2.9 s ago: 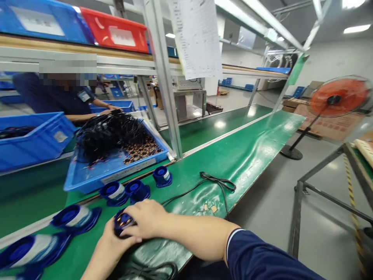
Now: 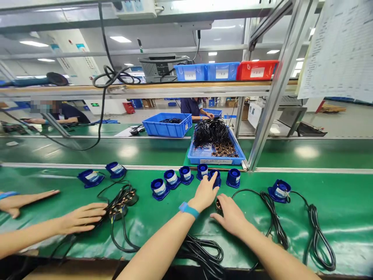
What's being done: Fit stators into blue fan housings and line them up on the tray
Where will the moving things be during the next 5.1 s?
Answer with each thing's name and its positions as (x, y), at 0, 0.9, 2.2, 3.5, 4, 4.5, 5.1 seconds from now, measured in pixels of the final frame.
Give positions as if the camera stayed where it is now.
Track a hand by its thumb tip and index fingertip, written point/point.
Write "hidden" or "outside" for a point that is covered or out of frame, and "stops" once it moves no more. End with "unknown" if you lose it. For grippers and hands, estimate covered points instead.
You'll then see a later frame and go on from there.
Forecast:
blue fan housing: (214, 177) (196, 193) (212, 202) (267, 187) stops
copper-wound stator: (220, 205) (205, 187) (213, 199) hidden hidden hidden hidden
copper-wound stator: (118, 211) (118, 211) (118, 211) hidden (157, 216) stops
bundle of black cords: (199, 253) (199, 253) (196, 251) (204, 247) (238, 218) (240, 224) (240, 224)
left hand: (215, 189)/(215, 176) (204, 200)/(197, 189) (182, 212)/(183, 212) unknown
right hand: (216, 215)/(214, 201) (202, 194)/(204, 178) (212, 209)/(214, 199) (224, 269)/(220, 256) (246, 234)/(248, 218) outside outside

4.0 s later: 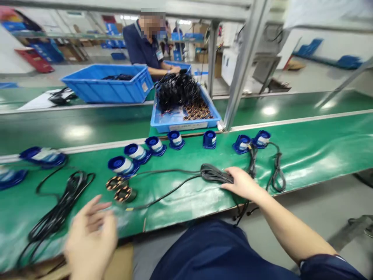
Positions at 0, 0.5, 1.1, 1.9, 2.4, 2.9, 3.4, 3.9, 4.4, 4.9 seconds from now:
left hand: (117, 208)/(102, 194) (193, 233)/(188, 209) (195, 235)/(191, 210) (198, 240)/(193, 210) (200, 242)/(196, 210) (201, 244)/(198, 212) (201, 243)/(198, 213) (200, 242)/(196, 212) stops
right hand: (224, 186)/(225, 173) (202, 237)/(194, 236) (202, 234)/(197, 236) (202, 241)/(201, 241) (204, 240)/(203, 244) (206, 242)/(204, 248) (207, 241)/(204, 247) (205, 240)/(203, 245) (206, 240)/(202, 244) (206, 237)/(207, 245)

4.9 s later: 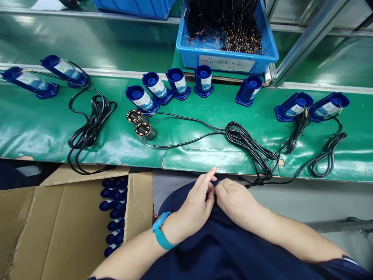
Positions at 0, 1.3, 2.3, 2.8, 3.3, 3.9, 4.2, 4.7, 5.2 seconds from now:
blue fan housing: (249, 90) (249, 90) (232, 94) (203, 100) (203, 112) (205, 115) (206, 116) (209, 115) (215, 117)
copper-wound stator: (135, 117) (141, 121) (209, 124) (211, 124) (240, 105) (210, 106) (209, 107) (209, 113) (216, 115)
bundle of black cords: (249, 145) (266, 152) (359, 183) stops
left hand: (211, 192)/(215, 169) (148, 127)/(136, 109) (212, 131)/(210, 115) (198, 103)/(192, 88) (209, 116)/(197, 91) (211, 123)/(204, 107) (214, 123)/(205, 109) (213, 125)/(206, 109) (216, 130)/(211, 108)
right hand: (219, 191)/(217, 197) (267, 166)/(260, 160) (227, 95)/(231, 85) (206, 129)/(204, 120) (231, 107)/(237, 98) (203, 113)/(206, 104) (202, 112)/(205, 104) (206, 120)/(208, 111) (211, 124)/(213, 113)

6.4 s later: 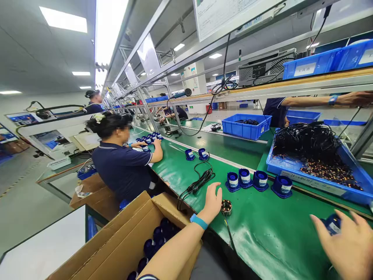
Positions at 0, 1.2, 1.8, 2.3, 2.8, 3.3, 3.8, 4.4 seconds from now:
blue fan housing: (233, 181) (248, 209) (249, 208) (252, 215) (258, 206) (264, 213) (270, 208) (267, 214)
copper-wound stator: (226, 207) (260, 203) (254, 205) (255, 212) (262, 203) (267, 209) (276, 206) (270, 211)
left hand: (222, 188)/(223, 183) (255, 215)/(249, 198) (254, 216)/(249, 199) (240, 234)/(240, 226) outside outside unknown

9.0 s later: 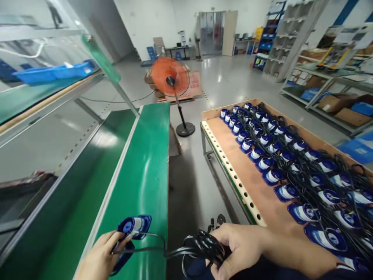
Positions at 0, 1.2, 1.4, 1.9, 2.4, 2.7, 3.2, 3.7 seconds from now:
blue fan housing: hidden (205, 122) (208, 121) (211, 114) (212, 114) (208, 116) (209, 112) (207, 116)
bundle of black cords: (203, 247) (237, 120) (233, 119) (220, 113) (234, 111) (226, 112) (233, 104) (211, 107)
right hand: outside/(211, 264) (232, 117)/(232, 122) (228, 115)/(228, 120) (215, 111)/(217, 117) (231, 107)/(235, 113) (224, 112)/(227, 110) (229, 105)/(232, 106) (214, 106)/(213, 108)

